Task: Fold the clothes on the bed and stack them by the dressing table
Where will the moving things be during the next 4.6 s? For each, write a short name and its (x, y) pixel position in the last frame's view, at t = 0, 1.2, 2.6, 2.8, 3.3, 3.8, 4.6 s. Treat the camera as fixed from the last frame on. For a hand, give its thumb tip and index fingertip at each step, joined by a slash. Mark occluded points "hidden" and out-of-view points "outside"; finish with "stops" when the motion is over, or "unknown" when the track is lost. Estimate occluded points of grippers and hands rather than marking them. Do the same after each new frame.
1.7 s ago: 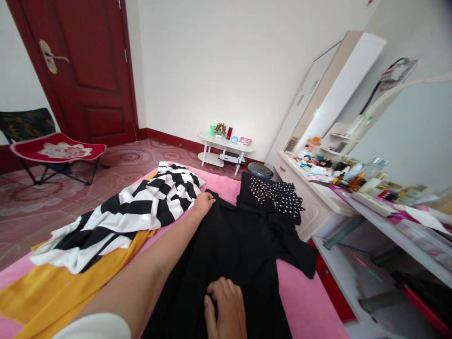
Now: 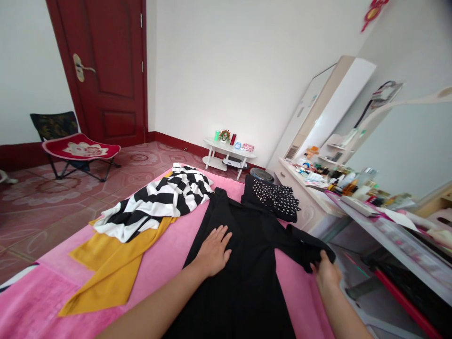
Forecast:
black top with gold-patterned neckline: (239, 264) (226, 293) (239, 271) (239, 273) (234, 279) (230, 282) (231, 276)
left hand: (230, 251)/(234, 234) (218, 240)/(226, 237) (216, 241)/(224, 240) (213, 238)/(219, 229) (220, 220)/(220, 214) (211, 222)/(214, 217) (217, 212)/(214, 209)
right hand: (322, 247)/(321, 243) (246, 306)/(239, 281) (288, 232)/(286, 234) (265, 245)/(272, 235) outside (329, 279)/(312, 262) (213, 332)/(208, 309)

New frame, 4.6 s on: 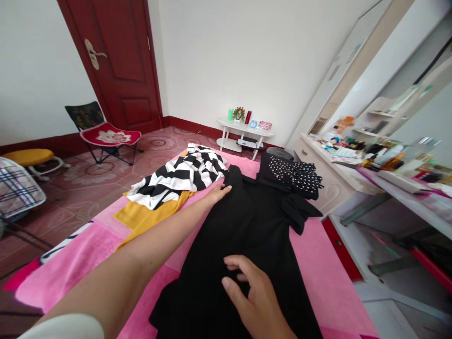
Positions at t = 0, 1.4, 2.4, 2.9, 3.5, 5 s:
black top with gold-patterned neckline: (246, 243) (242, 249) (243, 250) (245, 242) (246, 238) (247, 232)
left hand: (231, 188)/(228, 185) (215, 209)/(228, 201) (207, 325)/(196, 328) (219, 314)/(207, 314) (217, 324)/(208, 324) (237, 207)/(236, 197)
right hand: (228, 280)/(224, 264) (230, 333)/(219, 308) (241, 278)/(235, 271) (243, 213)/(250, 205) (251, 199)/(251, 199) (254, 211)/(254, 210)

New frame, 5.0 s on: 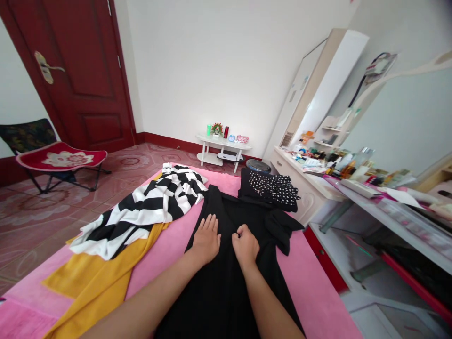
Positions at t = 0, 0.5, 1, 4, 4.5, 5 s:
black top with gold-patterned neckline: (233, 264) (239, 270) (241, 282) (211, 297) (217, 280) (215, 282)
left hand: (221, 235)/(218, 221) (223, 254)/(224, 238) (222, 255)/(223, 239) (217, 251)/(218, 242) (226, 226)/(224, 219) (216, 227)/(217, 220)
right hand: (239, 236)/(239, 234) (274, 226)/(276, 218) (305, 208)/(307, 210) unknown

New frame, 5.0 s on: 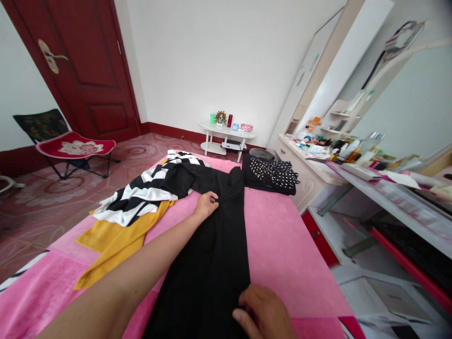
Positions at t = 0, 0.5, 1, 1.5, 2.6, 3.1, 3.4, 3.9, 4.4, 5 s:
black top with gold-patterned neckline: (215, 247) (218, 246) (212, 240) (219, 233) (214, 225) (222, 234) (225, 227) (225, 220) (223, 222) (222, 222)
left hand: (217, 205)/(218, 199) (219, 205)/(220, 199) (217, 205)/(218, 199) (219, 204)/(219, 199) (204, 167)/(203, 163) (233, 210)/(235, 203) (226, 208)/(227, 195) (226, 203)/(231, 200) (216, 197)/(219, 193) (218, 200)/(222, 194)
right hand: (237, 313)/(240, 306) (230, 232)/(234, 215) (223, 244)/(224, 234) (227, 197)/(238, 194) (236, 196)/(243, 193) (254, 197)/(250, 195) (263, 193)/(252, 193) (241, 176)/(245, 173) (245, 177)/(247, 180) (240, 190)/(236, 190)

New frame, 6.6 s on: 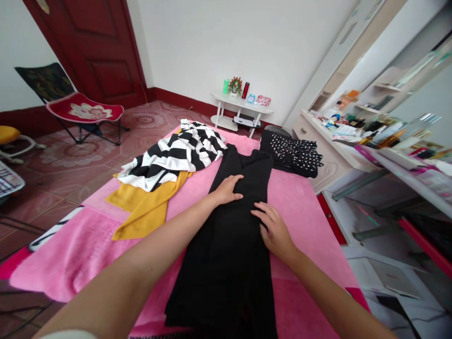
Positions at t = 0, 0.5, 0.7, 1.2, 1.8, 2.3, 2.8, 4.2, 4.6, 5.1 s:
black top with gold-patterned neckline: (233, 231) (239, 240) (237, 239) (240, 232) (253, 191) (243, 199) (242, 205) (257, 188) stops
left hand: (241, 198)/(245, 180) (222, 256)/(238, 237) (189, 259)/(216, 264) (195, 274)/(211, 281) (235, 159)/(231, 157) (249, 202)/(252, 186) (241, 175)/(238, 163) (217, 218)/(234, 202) (221, 218)/(234, 203) (246, 215)/(261, 206)
right hand: (264, 226)/(251, 213) (263, 320)/(243, 319) (284, 309)/(259, 300) (268, 302)/(252, 285) (285, 177)/(280, 171) (250, 194)/(252, 183) (253, 178)/(255, 169) (281, 235)/(275, 214) (276, 225)/(275, 211) (281, 223)/(279, 214)

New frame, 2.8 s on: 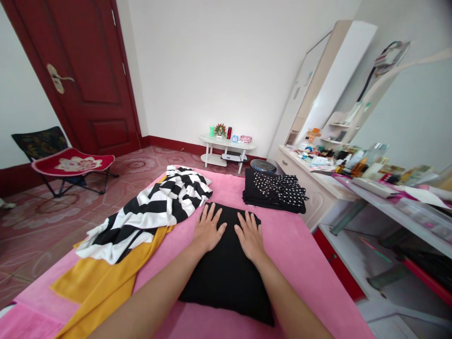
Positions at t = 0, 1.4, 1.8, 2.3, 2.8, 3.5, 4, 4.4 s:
black top with gold-patterned neckline: (229, 262) (239, 242) (239, 244) (238, 242) (241, 245) (239, 235) (237, 243) (246, 274)
left hand: (225, 222)/(221, 209) (195, 292)/(215, 265) (201, 291)/(215, 266) (230, 281)/(246, 266) (238, 275)/(235, 271) (217, 239)/(210, 226) (214, 242)/(212, 226) (217, 238)/(226, 233)
right hand: (238, 225)/(240, 214) (278, 305)/(266, 273) (269, 290)/(266, 269) (276, 284)/(272, 271) (278, 282)/(273, 288) (276, 265)/(279, 257) (258, 262)/(263, 246) outside/(240, 301)

